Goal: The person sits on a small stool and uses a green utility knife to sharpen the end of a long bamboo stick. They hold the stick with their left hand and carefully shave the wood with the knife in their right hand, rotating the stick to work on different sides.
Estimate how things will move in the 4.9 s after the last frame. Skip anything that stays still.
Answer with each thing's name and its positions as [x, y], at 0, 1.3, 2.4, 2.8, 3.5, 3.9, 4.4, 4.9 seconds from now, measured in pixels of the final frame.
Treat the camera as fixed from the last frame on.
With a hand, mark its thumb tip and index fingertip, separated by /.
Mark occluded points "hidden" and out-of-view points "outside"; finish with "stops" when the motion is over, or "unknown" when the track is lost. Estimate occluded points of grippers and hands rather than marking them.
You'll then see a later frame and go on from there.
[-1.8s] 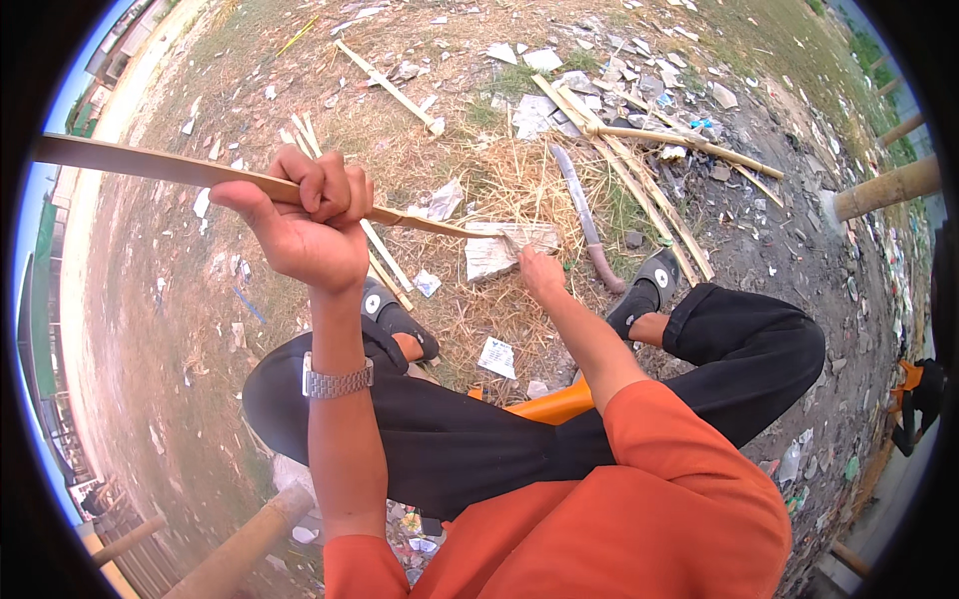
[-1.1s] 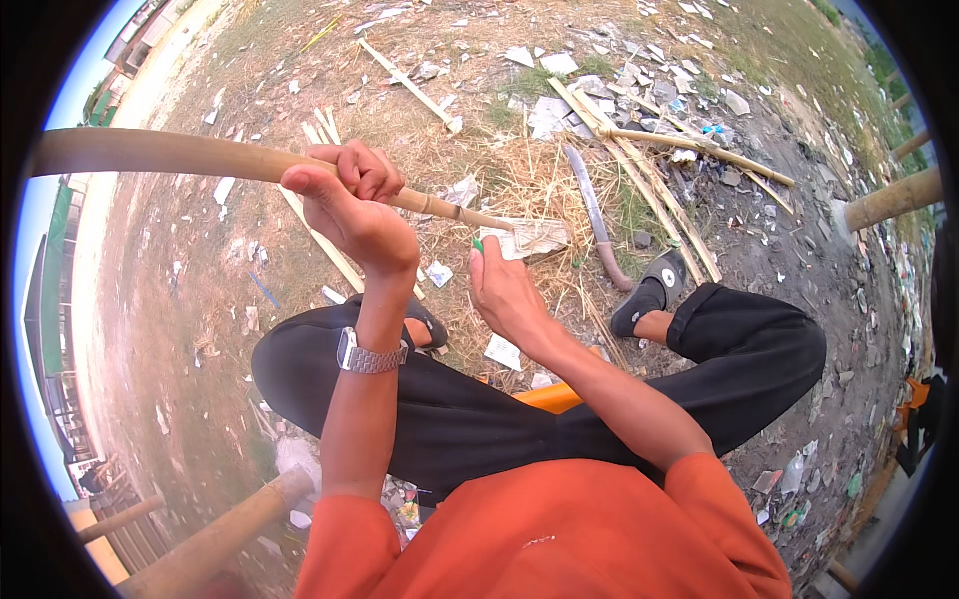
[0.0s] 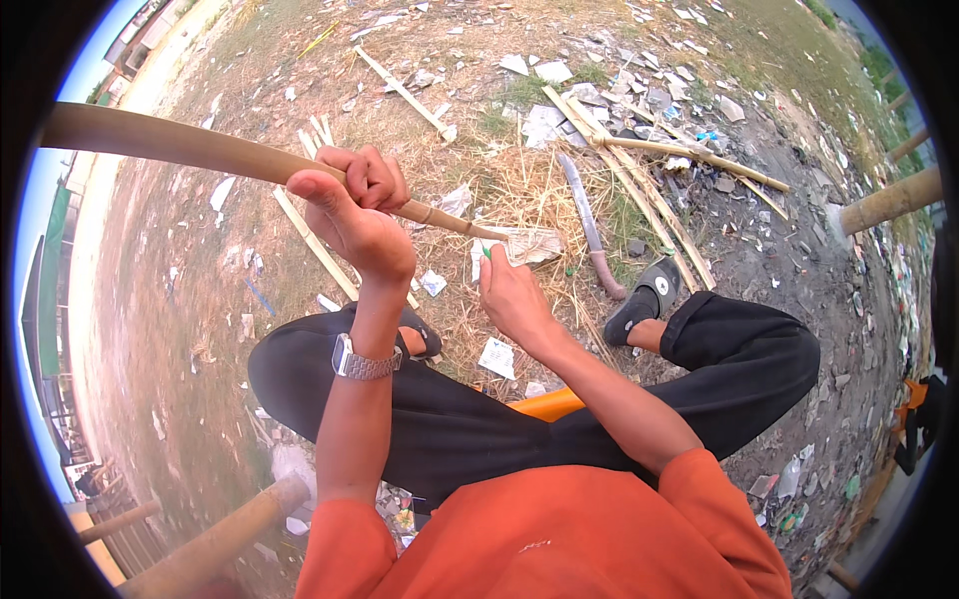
long split bamboo stick: [307, 172] [330, 170] [318, 180] [295, 182] [299, 182] [298, 189] [321, 195] [317, 193]
green utility knife: [487, 252] [508, 252] [483, 209] [452, 235] [451, 239] [471, 257] [459, 242] [480, 243]
left hand: [288, 189]/[354, 194] [285, 175]/[351, 187] [260, 186]/[337, 189] [264, 202]/[342, 196] [270, 203]/[347, 201] [265, 203]/[339, 201] [259, 201]/[336, 202] [253, 198]/[330, 202]
right hand: [477, 261]/[488, 260] [505, 258]/[513, 263] [482, 221]/[487, 231] [449, 251]/[460, 252] [447, 254]/[462, 260] [458, 259]/[471, 261] [461, 257]/[474, 262] [482, 254]/[490, 255]

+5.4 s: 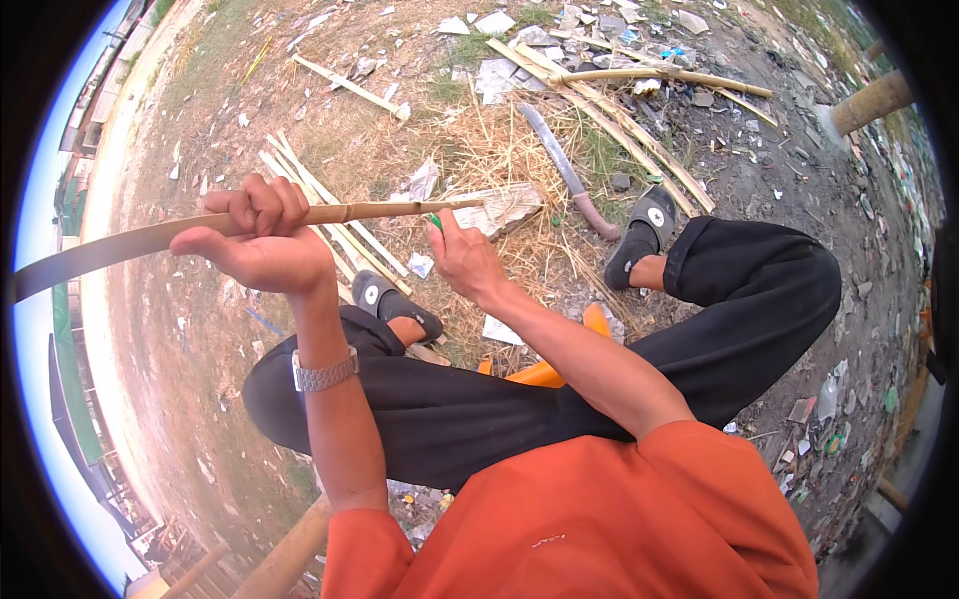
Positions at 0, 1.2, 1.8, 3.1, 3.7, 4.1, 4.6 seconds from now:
long split bamboo stick: [228, 225] [228, 225] [229, 221] [235, 214] [239, 209] [230, 210] [230, 207]
green utility knife: [435, 219] [475, 222] [512, 218] [448, 231] [437, 224] [434, 228] [432, 220]
left hand: [166, 252]/[242, 226] [164, 254]/[245, 227] [170, 248]/[250, 224] [178, 244]/[269, 221] [174, 239]/[265, 217] stops
right hand: [433, 230]/[444, 228] [481, 230]/[490, 231] [512, 219]/[523, 221] [450, 231]/[461, 245] [433, 229]/[445, 244] [428, 240]/[444, 247] [434, 229]/[446, 234]

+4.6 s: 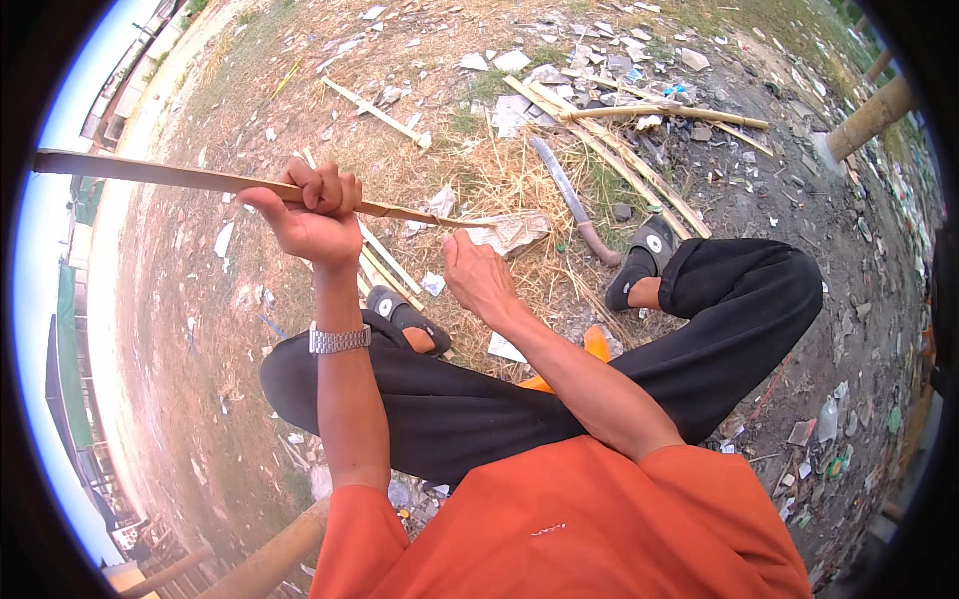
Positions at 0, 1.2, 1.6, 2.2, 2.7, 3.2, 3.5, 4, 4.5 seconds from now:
long split bamboo stick: [285, 192] [300, 189] [301, 186] [282, 193] [270, 186] [279, 183] stops
green utility knife: [448, 234] [467, 241] [456, 229] [467, 247] [443, 229] [452, 229] [491, 255] [438, 218] [481, 243]
left hand: [236, 206]/[307, 207] [240, 203]/[322, 199] [250, 206]/[331, 209] [249, 210]/[325, 215] [244, 202]/[319, 207] [245, 196]/[320, 200] [242, 199]/[317, 200] [240, 184]/[315, 190] [238, 191]/[313, 196]
right hand: [449, 241]/[459, 248] [472, 253]/[479, 266] [457, 235]/[466, 248] [469, 256]/[479, 264] [441, 231]/[453, 246] [450, 234]/[460, 247] [492, 258]/[503, 270] [437, 223]/[445, 239] [475, 242]/[485, 256]

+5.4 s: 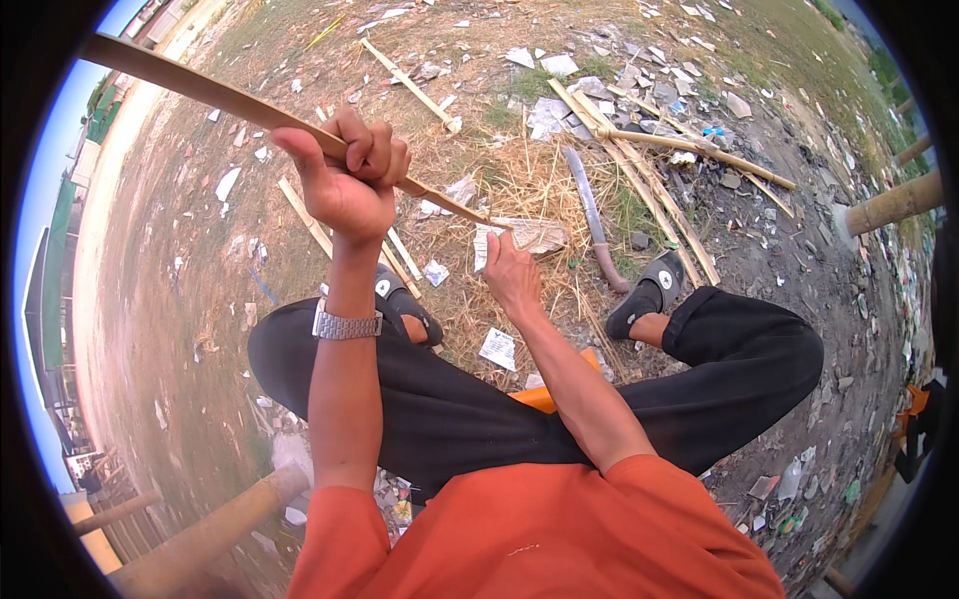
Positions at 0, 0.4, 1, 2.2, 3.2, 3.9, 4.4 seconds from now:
long split bamboo stick: [324, 142] [322, 137] [327, 136] [307, 160] [312, 147] [315, 145] [306, 144]
green utility knife: [494, 234] [520, 251] [513, 234] [467, 224] [513, 246] [517, 206] [451, 216]
left hand: [263, 137]/[348, 158] [266, 144]/[357, 164] [256, 135]/[343, 156] [265, 151]/[327, 173] [258, 138]/[324, 160] [262, 147]/[335, 163] [266, 152]/[345, 165]
right hand: [496, 234]/[505, 249] [520, 254]/[530, 267] [518, 238]/[523, 247] [463, 239]/[474, 244] [510, 248]/[518, 253] [513, 212]/[519, 226] [446, 223]/[455, 236]

